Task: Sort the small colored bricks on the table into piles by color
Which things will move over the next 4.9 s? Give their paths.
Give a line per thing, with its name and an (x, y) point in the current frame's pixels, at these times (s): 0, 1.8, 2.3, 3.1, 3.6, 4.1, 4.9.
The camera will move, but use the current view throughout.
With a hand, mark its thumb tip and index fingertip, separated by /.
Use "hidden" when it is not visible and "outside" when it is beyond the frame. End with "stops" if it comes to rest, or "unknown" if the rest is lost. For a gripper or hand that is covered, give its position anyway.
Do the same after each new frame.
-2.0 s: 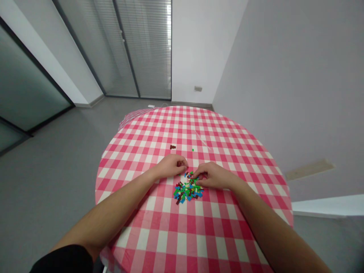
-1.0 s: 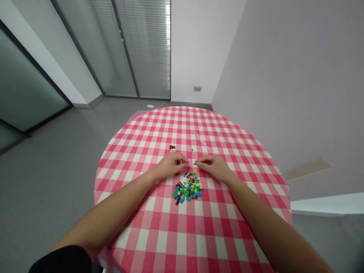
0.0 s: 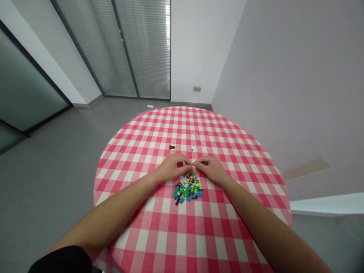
small green brick: (192, 165) (201, 154) (199, 152) (195, 150) stops
right hand: (194, 163)/(192, 167) (202, 155)/(201, 155) (203, 156)/(199, 155) (197, 158)/(193, 152) (197, 158)/(193, 154) (196, 173)/(189, 174) (196, 170)/(193, 168)

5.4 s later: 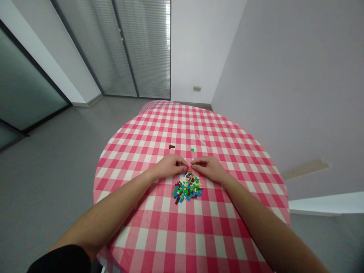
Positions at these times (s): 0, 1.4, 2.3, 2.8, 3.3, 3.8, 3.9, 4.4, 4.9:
small green brick: (191, 165) (190, 163) (189, 162) (190, 162) (190, 164) (196, 158) stops
right hand: (193, 166)/(190, 164) (192, 164)/(189, 165) (191, 163)/(188, 164) (192, 164)/(189, 163) (191, 165)/(187, 164) (196, 158)/(196, 157) (196, 158)/(196, 157) (198, 159)/(198, 159) (197, 161)/(194, 160)

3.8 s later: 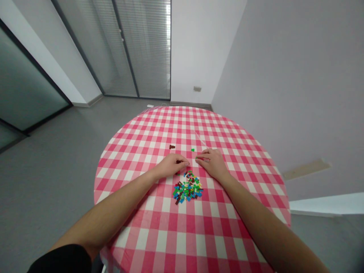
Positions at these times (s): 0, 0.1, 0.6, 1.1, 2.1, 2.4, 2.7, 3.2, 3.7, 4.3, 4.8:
small green brick: (196, 159) (196, 159) (197, 159) (196, 158) (195, 152) stops
left hand: (189, 164)/(189, 168) (189, 164)/(189, 168) (189, 164)/(188, 170) (189, 164)/(188, 169) (189, 164)/(187, 171) (189, 164)/(187, 171) (188, 165)/(187, 171) (189, 171)/(193, 172) (189, 171)/(191, 175) (185, 168)/(189, 170) (186, 168)/(189, 170)
right hand: (196, 158)/(196, 158) (197, 158)/(196, 158) (198, 159)/(198, 159) (198, 161)/(194, 161) (197, 161)/(194, 154) (196, 160)/(193, 153) (196, 160)/(194, 152) (197, 160)/(194, 154) (195, 166)/(193, 166) (192, 173)/(188, 173) (192, 172)/(189, 174)

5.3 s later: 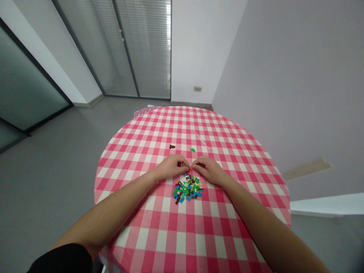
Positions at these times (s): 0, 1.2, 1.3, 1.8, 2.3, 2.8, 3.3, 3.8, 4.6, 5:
small green brick: (191, 168) (191, 162) (191, 162) (190, 162) (191, 162) (200, 156) (200, 156) (199, 155) (197, 154) (196, 152)
left hand: (189, 169)/(189, 170) (191, 166)/(189, 167) (191, 165)/(189, 168) (189, 162)/(189, 166) (187, 160)/(191, 161) (186, 160)/(190, 160) (188, 161)/(190, 164) stops
right hand: (193, 166)/(192, 169) (193, 162)/(193, 166) (193, 162)/(193, 166) (192, 164)/(190, 164) (193, 164)/(191, 165) (201, 156)/(202, 160) (202, 157)/(201, 158) (200, 156)/(200, 157) (200, 158)/(195, 157) (198, 161)/(194, 158)

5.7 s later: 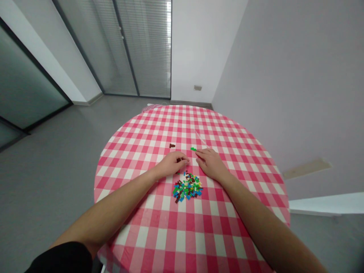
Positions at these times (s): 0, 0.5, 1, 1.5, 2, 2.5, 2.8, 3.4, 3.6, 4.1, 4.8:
small green brick: hidden hidden (198, 179) (198, 180) (198, 158) (193, 162) (191, 164) (190, 164) (191, 162) (190, 162) (199, 157)
left hand: (188, 161)/(189, 164) (186, 165)/(190, 167) (182, 166)/(189, 166) (183, 166)/(189, 166) (184, 166)/(189, 167) (190, 165)/(191, 164) (191, 165)/(190, 167) (189, 164)/(191, 164) (189, 163)/(191, 165) (189, 162)/(189, 166) (189, 160)/(192, 162)
right hand: (198, 158)/(193, 152) (197, 163)/(193, 163) (200, 181)/(197, 184) (200, 181)/(198, 183) (198, 160)/(197, 157) (194, 164)/(196, 161) (193, 166)/(195, 164) (191, 166)/(195, 165) (192, 164)/(195, 164) (192, 164)/(189, 163) (201, 158)/(200, 158)

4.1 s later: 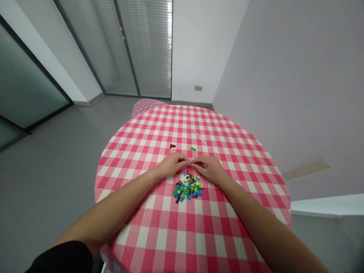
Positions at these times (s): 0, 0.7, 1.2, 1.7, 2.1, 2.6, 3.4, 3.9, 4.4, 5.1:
small green brick: (191, 162) (199, 158) (199, 158) (198, 154) (197, 152) stops
small green brick: hidden hidden hidden hidden hidden hidden hidden (196, 184) (196, 184) (190, 164)
left hand: (190, 162)/(189, 167) (189, 160)/(192, 162) (190, 160)/(191, 165) (190, 160)/(190, 166) (190, 160)/(189, 167) (190, 161)/(190, 166) (180, 180)/(181, 177) (179, 186)/(177, 177) (181, 184)/(177, 177) (187, 166)/(187, 170)
right hand: (193, 164)/(190, 164) (201, 159)/(201, 158) (202, 160)/(200, 161) (200, 158)/(197, 157) (199, 158)/(195, 155) (199, 158)/(194, 153) (197, 179)/(192, 178) (199, 186)/(195, 184) (198, 187)/(195, 185) (193, 165)/(190, 164)

